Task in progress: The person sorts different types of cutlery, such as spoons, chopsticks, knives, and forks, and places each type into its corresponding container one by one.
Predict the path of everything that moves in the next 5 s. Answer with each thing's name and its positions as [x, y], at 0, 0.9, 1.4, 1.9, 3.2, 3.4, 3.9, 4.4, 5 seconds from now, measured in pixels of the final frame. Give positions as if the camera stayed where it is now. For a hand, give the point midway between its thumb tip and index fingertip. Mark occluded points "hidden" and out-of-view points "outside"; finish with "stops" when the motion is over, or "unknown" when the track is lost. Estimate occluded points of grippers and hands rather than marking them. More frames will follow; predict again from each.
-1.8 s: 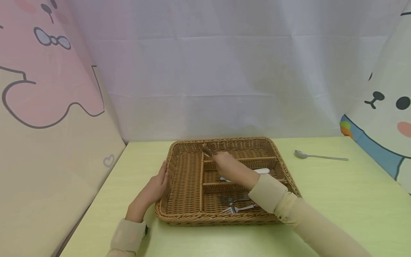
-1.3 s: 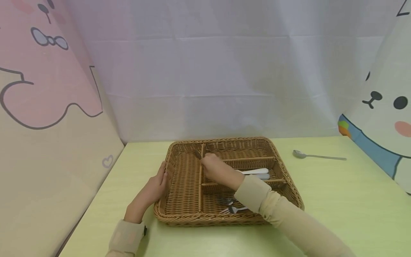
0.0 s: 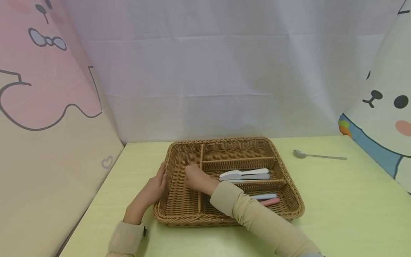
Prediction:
long-handled silver spoon: [192, 178] [191, 183] [192, 185] stops
right hand: [189, 180] [184, 184] [185, 183] [188, 176] [240, 150] [253, 148] [280, 142] [299, 153] [313, 156]

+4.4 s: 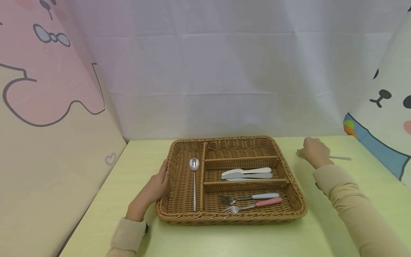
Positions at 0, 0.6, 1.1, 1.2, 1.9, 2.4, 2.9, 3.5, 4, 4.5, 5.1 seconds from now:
long-handled silver spoon: [324, 156] [324, 156] [324, 156] [324, 156] [325, 161] [328, 163] [326, 160] [321, 156] [308, 151] [288, 153] [267, 155]
right hand: [303, 152] [317, 156] [318, 157] [318, 157] [319, 158] [320, 159] [319, 158] [314, 157] [302, 151] [285, 150] [262, 152]

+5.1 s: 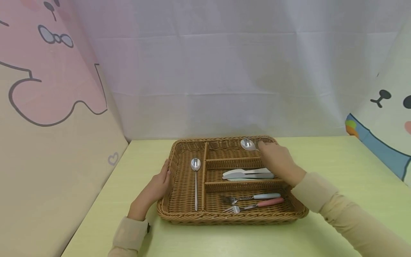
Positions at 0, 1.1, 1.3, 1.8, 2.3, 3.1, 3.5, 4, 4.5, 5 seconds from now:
long-handled silver spoon: [268, 155] [231, 162] [225, 164] [212, 170] [202, 175] [192, 181] [189, 181] [189, 184] stops
right hand: [264, 152] [226, 163] [220, 165] [205, 172] [196, 176] [191, 180] [190, 185] [188, 190] [188, 186] [209, 166]

